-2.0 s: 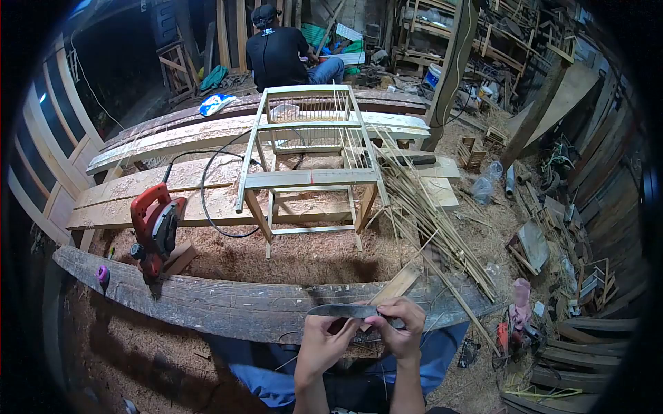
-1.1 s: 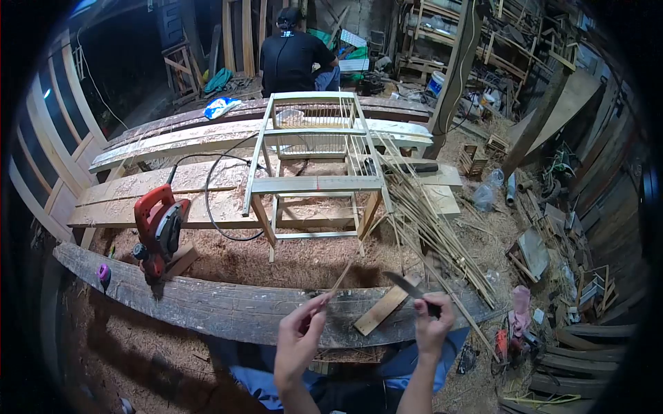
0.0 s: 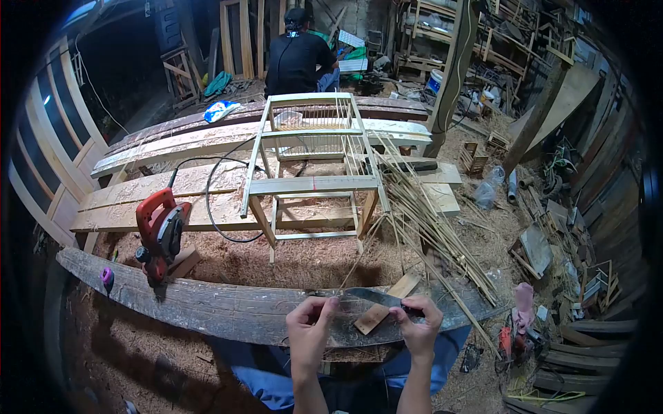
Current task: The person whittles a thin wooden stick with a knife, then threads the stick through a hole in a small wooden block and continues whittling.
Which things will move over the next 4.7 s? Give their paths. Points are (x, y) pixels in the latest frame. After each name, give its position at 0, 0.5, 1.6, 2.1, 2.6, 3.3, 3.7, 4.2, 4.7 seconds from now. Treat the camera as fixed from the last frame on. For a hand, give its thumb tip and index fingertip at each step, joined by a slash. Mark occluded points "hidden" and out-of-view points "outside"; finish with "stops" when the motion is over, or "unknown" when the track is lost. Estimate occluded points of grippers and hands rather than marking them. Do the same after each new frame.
black-handled knife: (387, 300) (385, 302) (356, 298) (362, 298) (362, 300) (389, 294) (348, 311) (413, 285) (390, 295)
thin wooden stick: (344, 283) (348, 285) (352, 287) (356, 287) (356, 300) (346, 294) (348, 303) (349, 286) (377, 297)
left hand: (334, 296)/(337, 299) (337, 300)/(341, 304) (341, 301)/(348, 303) (343, 300)/(349, 298) (347, 309)/(348, 311) (341, 305)/(344, 298) (348, 310)/(351, 300) (334, 306)/(338, 299) (361, 312)/(366, 308)
right hand: (389, 306)/(405, 302) (386, 308)/(402, 303) (368, 309)/(380, 302) (373, 307)/(386, 302) (374, 309)/(388, 304) (389, 303)/(399, 299) (356, 319)/(368, 311) (414, 295)/(424, 295) (389, 304)/(400, 299)

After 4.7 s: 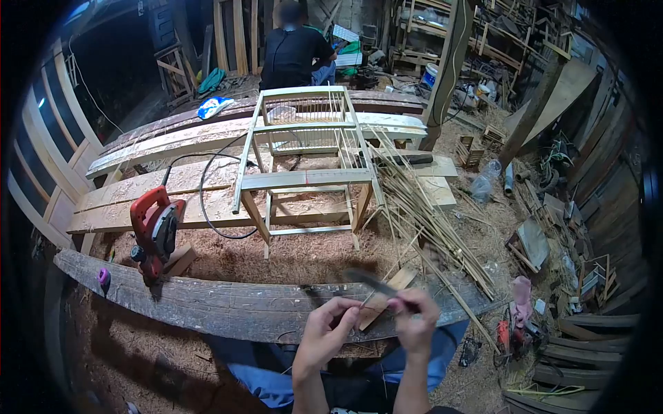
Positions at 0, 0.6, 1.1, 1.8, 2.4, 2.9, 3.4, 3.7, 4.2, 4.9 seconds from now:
black-handled knife: (385, 290) (369, 301) (385, 290) (359, 311) (428, 284) (354, 310) (370, 307) (435, 277) (351, 308) (359, 311)
thin wooden stick: (373, 292) (373, 292) (374, 292) (382, 289) (353, 290) (364, 298) (378, 286) (347, 284) (350, 293) (375, 287)
left hand: (357, 308)/(362, 304) (360, 305)/(363, 305) (360, 307)/(365, 305) (360, 312)/(363, 306) (338, 309)/(342, 309) (355, 313)/(360, 308) (357, 317)/(360, 313) (323, 315)/(329, 310) (341, 308)/(347, 300) (352, 317)/(354, 311)
right hand: (385, 299)/(397, 295) (376, 306)/(388, 301) (385, 300)/(396, 296) (364, 318)/(375, 309) (426, 290)/(438, 289) (359, 317)/(371, 308) (373, 313)/(386, 305) (430, 283)/(440, 283) (357, 315)/(370, 307) (363, 317)/(376, 309)

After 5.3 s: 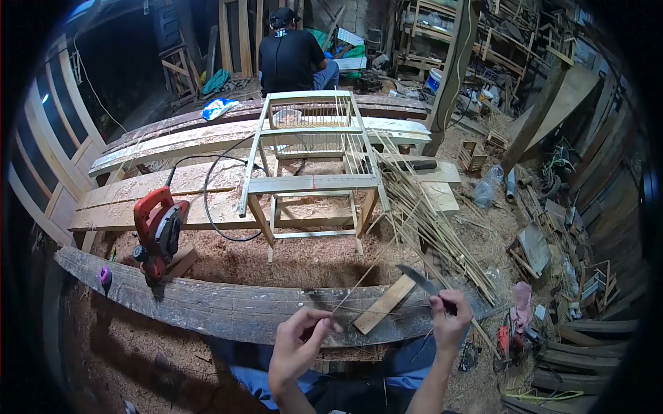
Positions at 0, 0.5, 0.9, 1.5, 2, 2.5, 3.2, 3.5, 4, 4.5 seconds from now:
black-handled knife: (430, 288) (362, 315) (436, 285) (364, 312) (367, 314) (379, 310) (402, 302) (368, 311) (404, 298) (385, 304)
thin wooden stick: (354, 288) (388, 291) (360, 297) (374, 293) (375, 297) (382, 292) (359, 289) (368, 295) (376, 292) (388, 290)
left hand: (329, 316)/(332, 311) (359, 316)/(358, 317) (339, 318)/(342, 317) (358, 314)/(360, 310) (362, 315)/(365, 309) (363, 318)/(364, 316) (349, 306)/(355, 299) (362, 311)/(364, 299) (363, 309)/(367, 302) (381, 306)/(385, 294)
right hand: (429, 294)/(440, 294) (366, 320)/(381, 313) (427, 297)/(439, 296) (368, 319)/(381, 312) (371, 320)/(383, 312) (381, 316)/(396, 309) (401, 308)/(416, 305) (373, 318)/(387, 311) (406, 305)/(419, 300) (391, 308)/(403, 301)

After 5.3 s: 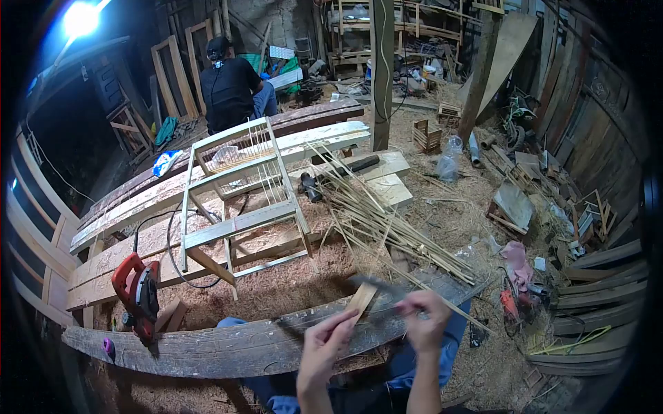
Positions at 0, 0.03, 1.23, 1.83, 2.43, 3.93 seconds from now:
black-handled knife: (396, 292) (413, 284) (369, 300) (373, 298) (351, 309) (351, 314)
thin wooden stick: (363, 297) (351, 300) (318, 316) (293, 309) (325, 314) (340, 319)
left hand: (346, 322)/(351, 309) (340, 323)/(345, 311) (308, 337)/(313, 320) (292, 320)/(290, 303) (320, 326)/(322, 315) (330, 336)/(335, 314)
right hand: (401, 302)/(412, 298) (413, 293)/(424, 291) (363, 311)/(380, 304) (373, 308)/(388, 304) (353, 317)/(368, 308) (355, 319)/(369, 310)

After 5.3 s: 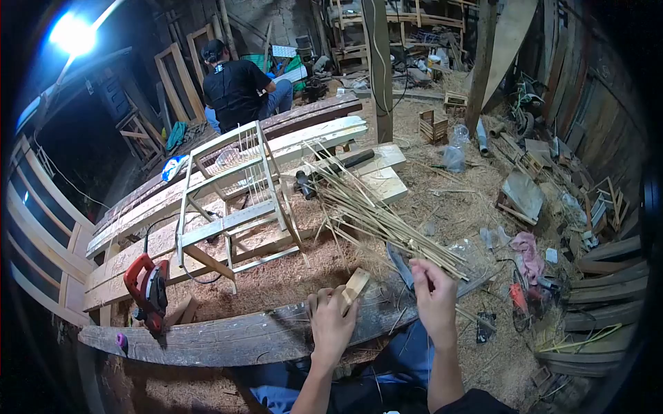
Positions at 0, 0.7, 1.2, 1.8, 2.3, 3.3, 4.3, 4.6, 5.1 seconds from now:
thin wooden stick: (425, 304) (376, 310) (355, 292) (324, 306) (320, 327) (309, 316) (312, 317) (301, 320) (304, 321)
small flat wooden block: (349, 294) (344, 298) (342, 288) (294, 313) (258, 318) (258, 303) (271, 320) (259, 322) (265, 330)
left hand: (357, 301)/(343, 285) (348, 299)/(345, 293) (341, 278)/(340, 276) (288, 299)/(288, 284) (243, 315)/(244, 299) (246, 311)/(244, 308) (277, 324)/(266, 316) (269, 318)/(262, 311) (277, 329)/(270, 315)
right hand: (416, 266)/(415, 260) (366, 297)/(366, 291) (357, 282)/(357, 269) (316, 298)/(315, 292) (315, 326)/(317, 321) (309, 318)/(309, 312) (308, 308)/(313, 299) (299, 317)/(303, 308) (299, 315)/(300, 317)

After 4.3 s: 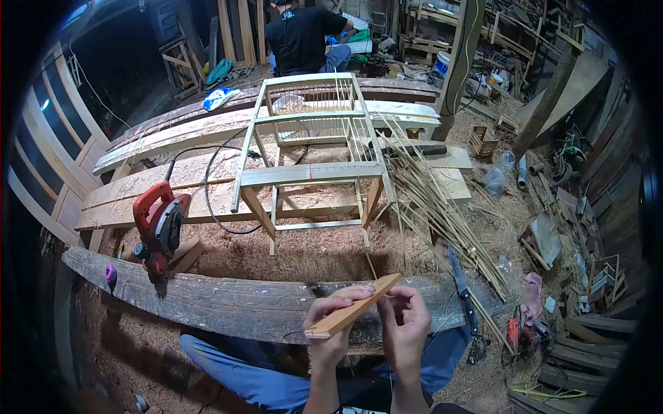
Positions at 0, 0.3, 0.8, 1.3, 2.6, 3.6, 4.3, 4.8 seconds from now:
thin wooden stick: (383, 306) (370, 307) (371, 309) (378, 309) (350, 320) (363, 317) (371, 313) (385, 318)
small flat wooden block: (354, 306) (329, 305) (336, 315) (349, 315) (261, 297) (318, 310) (339, 318) (329, 312)
left hand: (358, 311)/(345, 299) (341, 301)/(334, 291) (347, 316)/(345, 298) (360, 314)/(360, 300) (280, 292)/(276, 291) (338, 303)/(333, 294) (357, 309)/(356, 298) (317, 313)/(322, 296)
right hand: (382, 296)/(389, 287) (369, 304)/(375, 294) (369, 301)/(367, 303) (373, 298)/(371, 295) (348, 316)/(351, 315) (358, 310)/(359, 308) (369, 302)/(366, 302) (380, 291)/(374, 282)

